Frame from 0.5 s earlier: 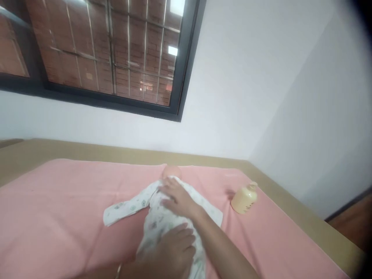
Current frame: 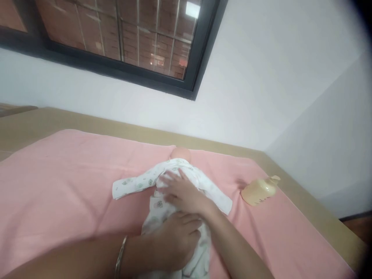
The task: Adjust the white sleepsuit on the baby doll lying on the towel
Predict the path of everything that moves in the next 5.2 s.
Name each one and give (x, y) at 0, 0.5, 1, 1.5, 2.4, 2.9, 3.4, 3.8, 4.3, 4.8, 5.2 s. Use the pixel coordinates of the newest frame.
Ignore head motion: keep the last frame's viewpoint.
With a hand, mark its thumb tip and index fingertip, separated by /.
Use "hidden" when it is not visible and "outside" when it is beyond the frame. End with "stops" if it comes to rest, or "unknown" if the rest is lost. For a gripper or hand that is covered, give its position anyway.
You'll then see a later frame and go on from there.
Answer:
baby doll in white patterned sleepsuit: (176, 205) (178, 208) (179, 209) (179, 209) (179, 210) (179, 209) (178, 211) (178, 212) (176, 210) (176, 199) (178, 198)
right hand: (168, 195)/(160, 183) (169, 192)/(165, 178) (167, 196)/(160, 188) (173, 184)/(168, 173) (167, 189)/(160, 185) (167, 189)/(162, 177) (158, 196)/(153, 187) (169, 192)/(169, 175) (182, 186)/(183, 171) (188, 162)/(188, 168) (184, 166)/(186, 174)

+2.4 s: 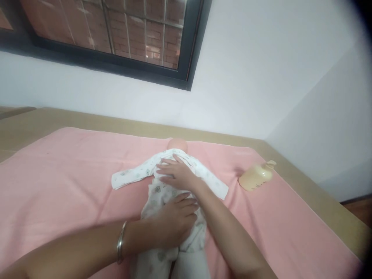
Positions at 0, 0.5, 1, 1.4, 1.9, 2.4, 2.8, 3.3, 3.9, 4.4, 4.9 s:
baby doll in white patterned sleepsuit: (174, 196) (174, 194) (172, 192) (172, 191) (172, 187) (173, 180) (174, 183) (173, 189) (174, 188) (174, 188) (174, 191)
right hand: (162, 178)/(156, 174) (162, 177)/(158, 167) (153, 184)/(148, 176) (164, 180)/(165, 165) (176, 174)/(178, 161) (182, 152)/(184, 158) (179, 155)/(182, 164) stops

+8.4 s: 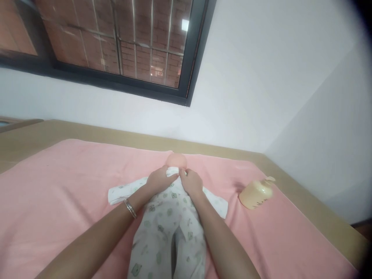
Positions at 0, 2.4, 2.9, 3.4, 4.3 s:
left hand: (178, 173)/(171, 170) (176, 197)/(172, 175) (168, 185)/(170, 173) (168, 183)/(170, 178) (166, 187)/(168, 182)
right hand: (182, 168)/(184, 175) (176, 172)/(181, 177) (179, 175)/(182, 174) (179, 176)/(181, 176) (181, 171)/(181, 179)

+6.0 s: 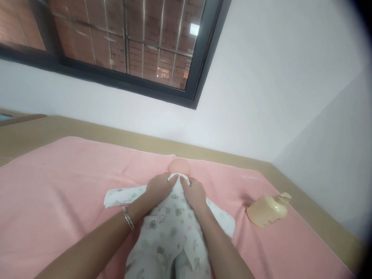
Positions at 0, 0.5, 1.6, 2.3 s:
left hand: (176, 175)/(172, 182) (177, 175)/(173, 181) (178, 191)/(174, 188) (177, 184)/(173, 185)

